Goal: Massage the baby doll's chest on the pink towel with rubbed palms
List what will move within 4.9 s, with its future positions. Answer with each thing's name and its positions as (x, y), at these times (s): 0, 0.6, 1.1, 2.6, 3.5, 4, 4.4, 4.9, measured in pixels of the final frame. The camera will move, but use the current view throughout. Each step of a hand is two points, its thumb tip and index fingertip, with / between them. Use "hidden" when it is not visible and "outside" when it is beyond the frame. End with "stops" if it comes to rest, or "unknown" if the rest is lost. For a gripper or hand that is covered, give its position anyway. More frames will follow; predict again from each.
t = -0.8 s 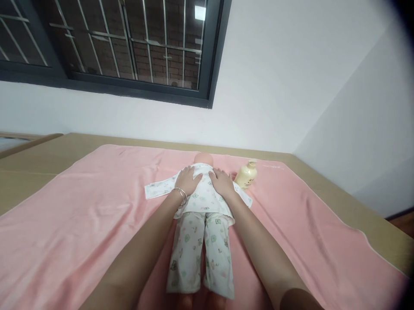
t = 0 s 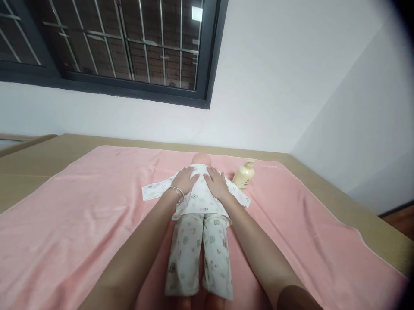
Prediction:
left hand: (199, 174)/(195, 168) (196, 174)/(190, 169) (197, 174)/(190, 170) (197, 191)/(200, 185) (203, 193)/(209, 180) (198, 177)/(192, 169) (200, 185)/(204, 176) (203, 176)/(197, 168)
right hand: (206, 173)/(206, 168) (206, 173)/(208, 169) (206, 174)/(209, 169) (206, 186)/(206, 182) (204, 185)/(204, 183) (209, 175)/(211, 171) (202, 182)/(200, 177) (205, 176)/(207, 170)

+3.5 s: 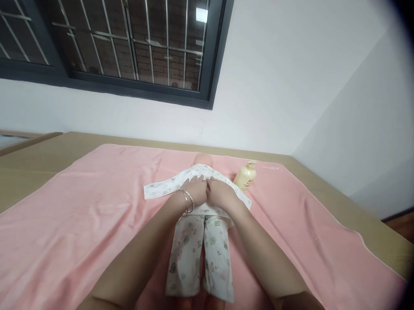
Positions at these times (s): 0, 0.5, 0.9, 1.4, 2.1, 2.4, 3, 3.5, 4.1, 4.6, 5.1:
left hand: (205, 193)/(211, 180) (199, 176)/(194, 169) (202, 185)/(206, 175) (205, 176)/(199, 168) (205, 176)/(199, 168) (204, 179)/(201, 170) (202, 176)/(198, 168) (202, 178)/(199, 170) (204, 183)/(200, 172) (202, 175)/(199, 168) (202, 189)/(207, 178)
right hand: (206, 185)/(205, 183) (211, 175)/(213, 171) (204, 182)/(201, 176) (207, 176)/(208, 170) (207, 176)/(209, 170) (207, 178)/(208, 171) (206, 176)/(210, 169) (204, 179)/(201, 173) (206, 180)/(208, 172) (207, 174)/(210, 167) (207, 190)/(203, 178)

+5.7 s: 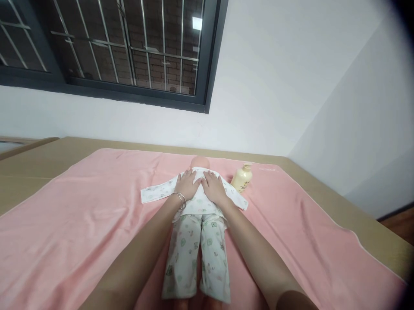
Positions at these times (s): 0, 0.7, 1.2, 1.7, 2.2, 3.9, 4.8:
left hand: (200, 178)/(196, 172) (200, 178)/(196, 172) (195, 176)/(192, 176) (196, 177)/(193, 174) (196, 176)/(194, 172) (205, 167)/(222, 172) unknown
right hand: (203, 179)/(204, 172) (203, 179)/(203, 173) (201, 182)/(199, 178) (199, 181)/(200, 173) (200, 179)/(201, 171) (231, 169)/(223, 153) (164, 196)/(177, 157)

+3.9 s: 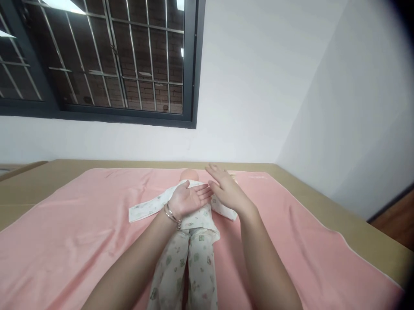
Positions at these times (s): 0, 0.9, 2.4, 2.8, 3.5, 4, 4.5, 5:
right hand: (212, 181)/(205, 167) (143, 213)/(158, 174) (157, 203)/(168, 178) (190, 187)/(194, 174) (192, 192)/(199, 187) (190, 193)/(198, 187) (184, 195)/(189, 184) (191, 194)/(191, 194)

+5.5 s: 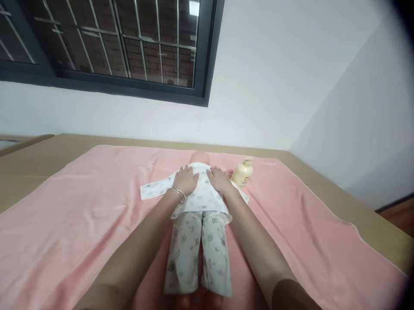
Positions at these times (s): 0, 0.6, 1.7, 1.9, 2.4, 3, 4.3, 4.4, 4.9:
left hand: (198, 174)/(193, 168) (198, 172)/(193, 168) (196, 170)/(190, 167) (196, 172)/(190, 167) (200, 178)/(204, 175) (197, 171)/(195, 168) (213, 179)/(208, 171) (213, 179)/(209, 174) (202, 173)/(197, 166)
right hand: (207, 170)/(208, 171) (203, 172)/(204, 174) (204, 171)/(207, 168) (204, 171)/(207, 169) (203, 180)/(202, 177) (201, 173)/(205, 171) (200, 181)/(200, 169) (199, 183)/(196, 172) (204, 170)/(204, 165)

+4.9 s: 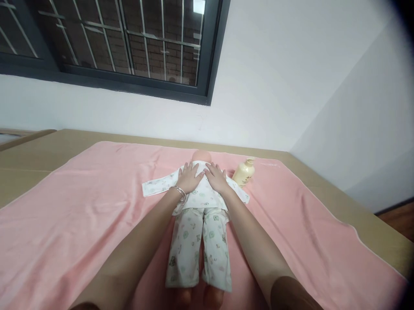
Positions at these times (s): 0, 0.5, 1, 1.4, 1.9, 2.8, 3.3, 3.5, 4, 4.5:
left hand: (204, 172)/(198, 164) (204, 180)/(208, 167) (203, 173)/(194, 164) (200, 183)/(206, 172) (201, 171)/(199, 165) (201, 172)/(198, 166) (206, 186)/(206, 172) (205, 193)/(211, 176) (197, 169)/(194, 164) (201, 181)/(203, 169)
right hand: (206, 168)/(206, 164) (203, 176)/(199, 165) (208, 169)/(211, 165) (202, 181)/(200, 169) (206, 169)/(206, 164) (207, 170)/(207, 168) (208, 184)/(202, 173) (205, 190)/(197, 171) (210, 169)/(209, 166) (204, 180)/(203, 168)

